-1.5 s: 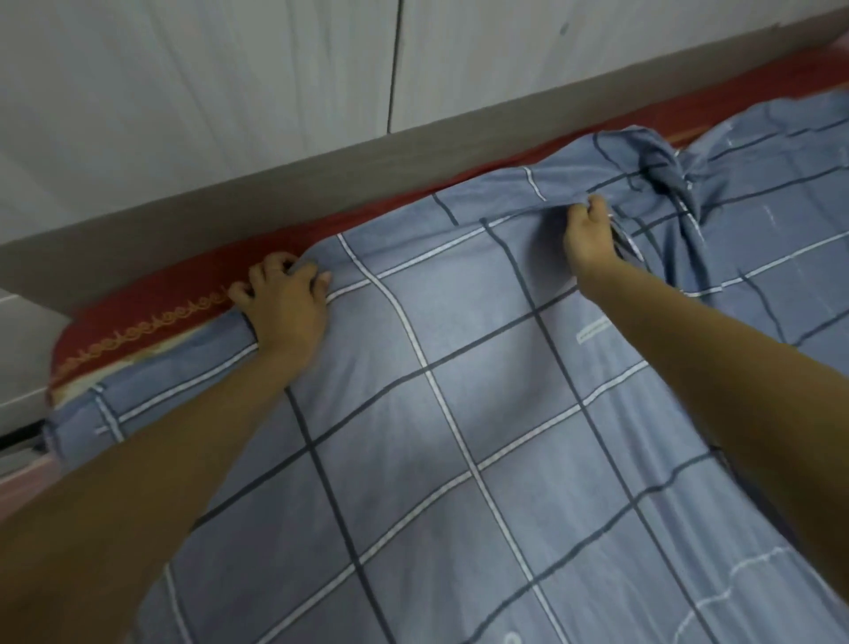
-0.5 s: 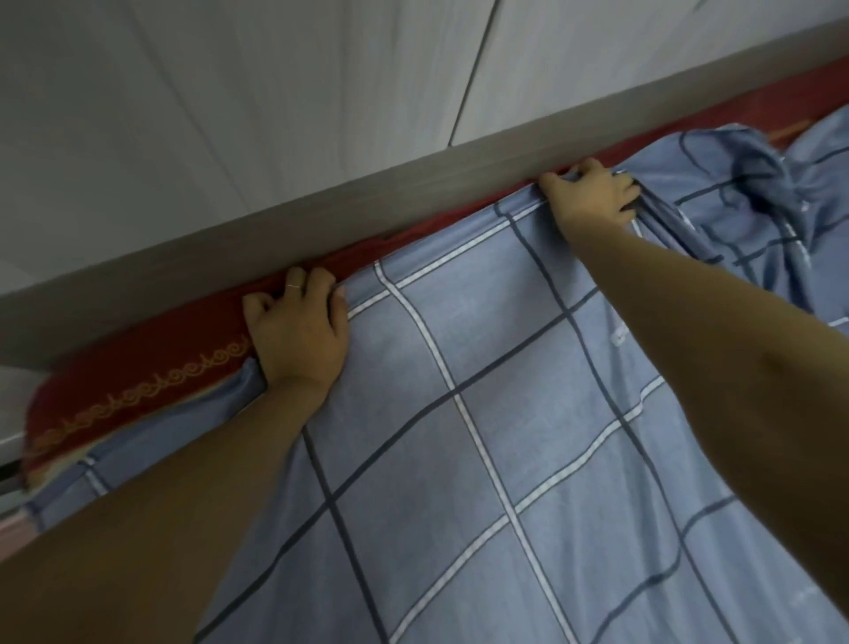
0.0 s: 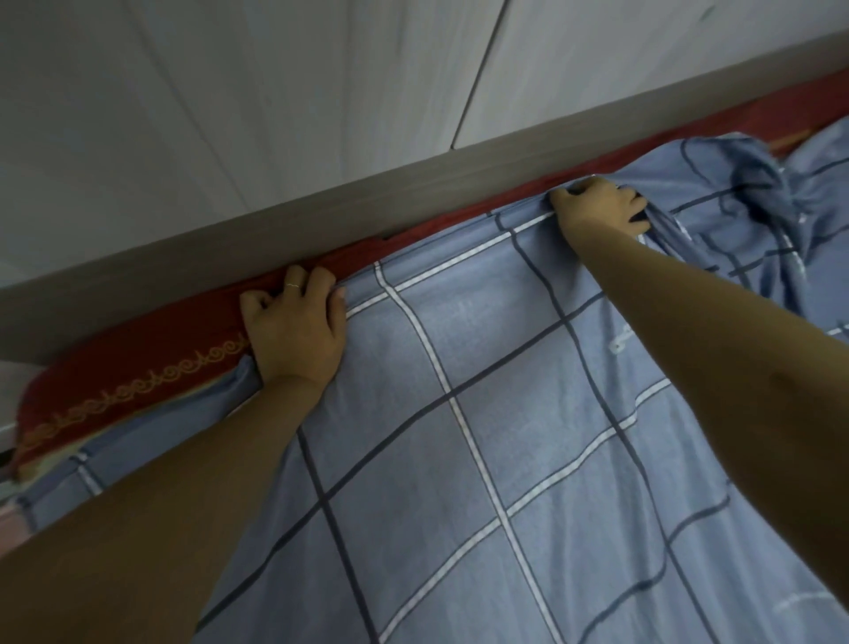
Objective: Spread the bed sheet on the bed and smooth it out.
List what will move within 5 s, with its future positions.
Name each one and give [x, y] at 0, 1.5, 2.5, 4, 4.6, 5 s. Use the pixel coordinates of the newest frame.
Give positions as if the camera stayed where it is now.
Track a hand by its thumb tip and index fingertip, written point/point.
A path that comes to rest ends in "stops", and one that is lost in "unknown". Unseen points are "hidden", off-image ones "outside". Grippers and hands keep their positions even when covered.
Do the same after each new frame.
blue checked bed sheet: [491, 412] outside [502, 590] outside outside outside
left hand: [328, 286]/[315, 289] [147, 613]/[79, 536] [84, 522]/[38, 483] outside/[380, 571] outside outside
right hand: [557, 192]/[575, 197] outside outside/[388, 605] outside outside outside

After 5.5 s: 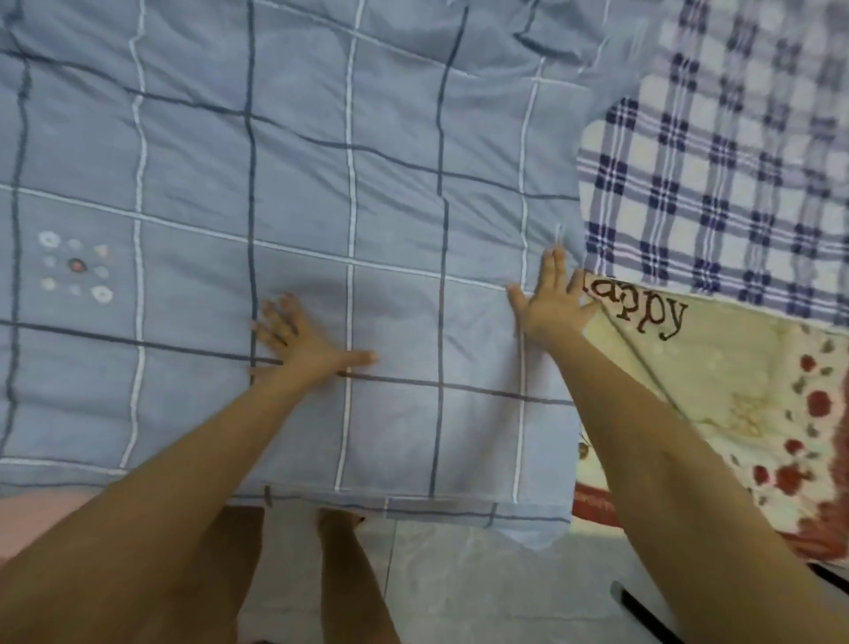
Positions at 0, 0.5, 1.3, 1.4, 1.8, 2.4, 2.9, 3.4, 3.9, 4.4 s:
blue checked bed sheet: [318, 226] [337, 196] [325, 217] [330, 214] [336, 228] [320, 318] [267, 355] [225, 396] [164, 284] [161, 255]
left hand: [378, 363]/[283, 295] [404, 348]/[283, 292] [400, 346]/[283, 287] [401, 346]/[283, 284] [402, 352]/[287, 290] [313, 536]/[337, 462] [331, 519]/[276, 521] [207, 511]/[222, 502] [154, 439]/[169, 431] [91, 453]/[22, 414]
right hand: [510, 286]/[544, 253] [507, 154]/[516, 159] [554, 202]/[577, 172] [565, 193]/[599, 166] [535, 346]/[562, 311] [515, 486]/[577, 483] [472, 563]/[459, 557] [504, 581]/[493, 587] [316, 513]/[435, 461] [335, 462]/[332, 437]

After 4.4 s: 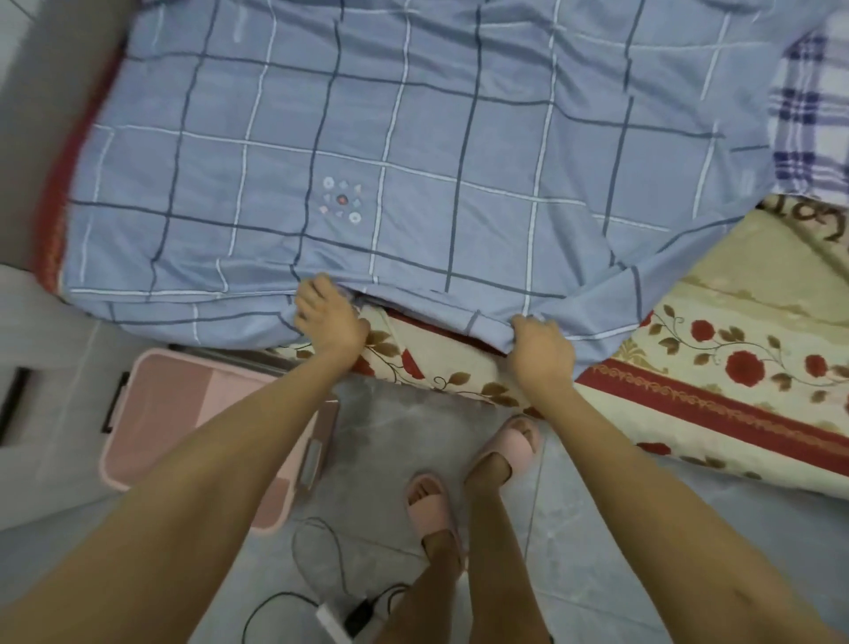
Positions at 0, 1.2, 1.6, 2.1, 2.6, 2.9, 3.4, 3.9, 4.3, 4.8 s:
blue checked bed sheet: [424, 159] [418, 298] [434, 357] [467, 358] [514, 279] [560, 271] [570, 248] [519, 246] [456, 206] [337, 121]
left hand: [350, 318]/[318, 281] [287, 462]/[298, 452] [305, 517]/[312, 517] [378, 554]/[391, 512] [548, 422]/[500, 335] [577, 422]/[494, 323] [556, 427]/[491, 318] [558, 422]/[499, 315] [464, 357]/[443, 322] [246, 229]/[174, 204]
right hand: [528, 342]/[522, 327] [617, 591]/[609, 580] outside/[631, 639] outside [728, 409]/[751, 416] outside [750, 410]/[795, 379] [618, 311]/[626, 276] [480, 299]/[487, 255] [288, 195]/[301, 148]

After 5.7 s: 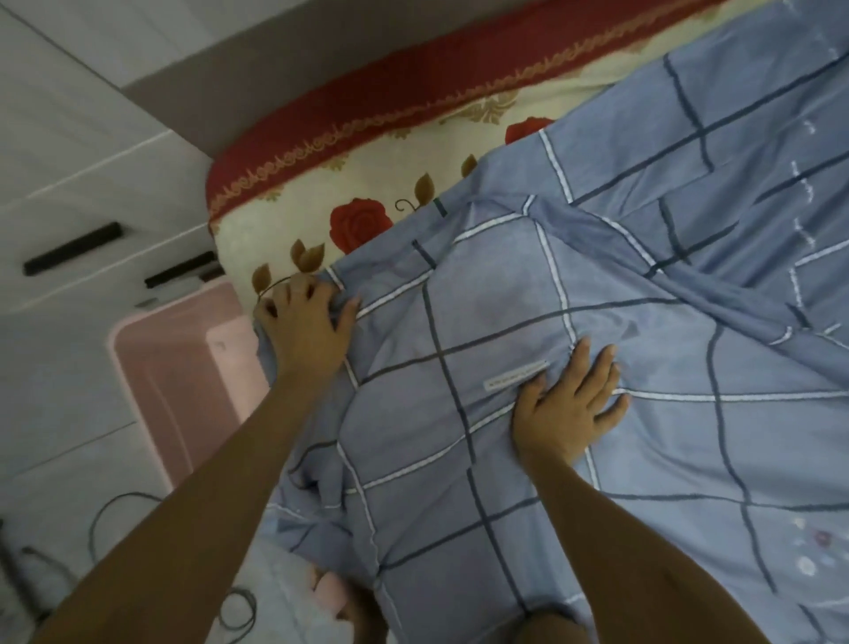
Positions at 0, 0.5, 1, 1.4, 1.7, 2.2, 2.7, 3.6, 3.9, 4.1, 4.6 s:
blue checked bed sheet: [584, 319] [541, 334] [508, 352] [514, 368] [525, 354] [523, 352] [539, 365] [545, 350] [542, 347] [532, 350] [518, 357]
left hand: [345, 296]/[325, 301] [320, 275]/[305, 292] [273, 312]/[276, 323] [292, 333]/[284, 347] [298, 330]/[291, 327] [263, 304]/[264, 304] [269, 292]/[268, 296] [271, 293]/[266, 291] [271, 291]/[269, 290] [271, 286]/[271, 289] [259, 274]/[265, 279]
right hand: [542, 374]/[589, 342] [546, 374]/[589, 344] [548, 373]/[589, 345] [548, 375]/[588, 347] [548, 377]/[588, 348] [546, 377]/[587, 347] [571, 283]/[591, 251] [523, 136]/[573, 149] [538, 141]/[558, 152] [553, 130]/[553, 146] [557, 128]/[546, 149]

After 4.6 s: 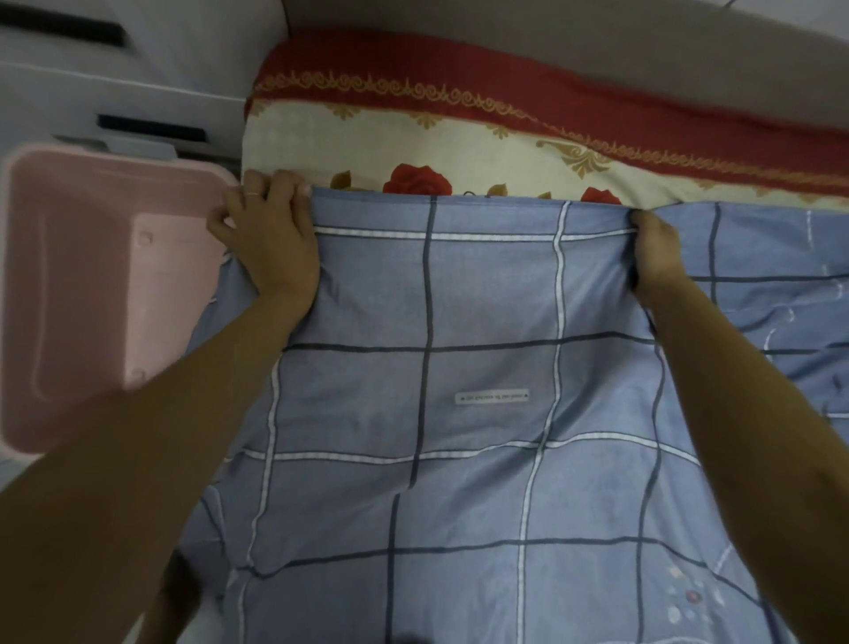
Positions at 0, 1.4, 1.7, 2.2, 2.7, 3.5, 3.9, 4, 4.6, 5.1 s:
blue checked bed sheet: [504, 398] [540, 470] [478, 463] [459, 632] outside outside outside outside outside outside
left hand: [291, 182]/[284, 191] [399, 288]/[414, 242] [396, 295]/[408, 250] outside/[332, 605] outside outside outside outside outside outside
right hand: [629, 213]/[608, 225] [443, 477]/[464, 429] [448, 481]/[472, 435] outside outside outside outside outside outside outside

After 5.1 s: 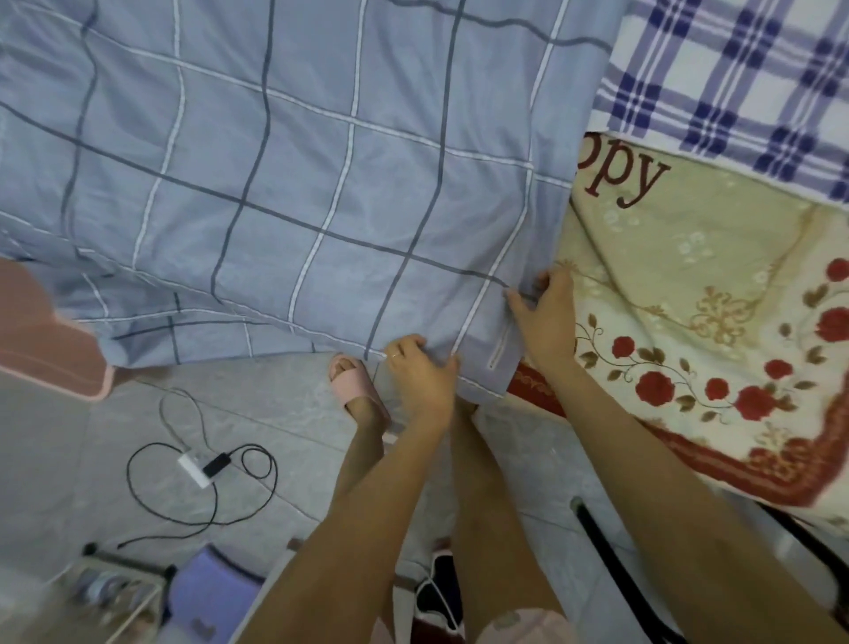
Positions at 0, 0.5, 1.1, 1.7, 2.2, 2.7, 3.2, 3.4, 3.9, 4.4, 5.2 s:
blue checked bed sheet: [305, 173] [312, 201] [316, 199] [316, 207] [330, 218] [342, 222] [347, 244] [347, 244] [344, 201] [342, 144] [343, 105]
left hand: [456, 353]/[425, 342] [441, 358]/[444, 361] [454, 373]/[461, 370] [526, 413]/[507, 384] [512, 408]/[486, 364] [445, 406]/[439, 388] [470, 486]/[465, 473] [451, 438]/[447, 429] [415, 326]/[357, 274] [436, 290]/[329, 240] [439, 287]/[331, 235]
right hand: [509, 291]/[533, 285] [497, 342]/[502, 345] [505, 353]/[510, 352] [511, 321]/[545, 307] [510, 344]/[511, 345] [469, 412]/[470, 400] [545, 432]/[542, 448] [456, 385]/[446, 365] [518, 272]/[523, 224] [555, 104]/[605, 54] [460, 156]/[442, 111]

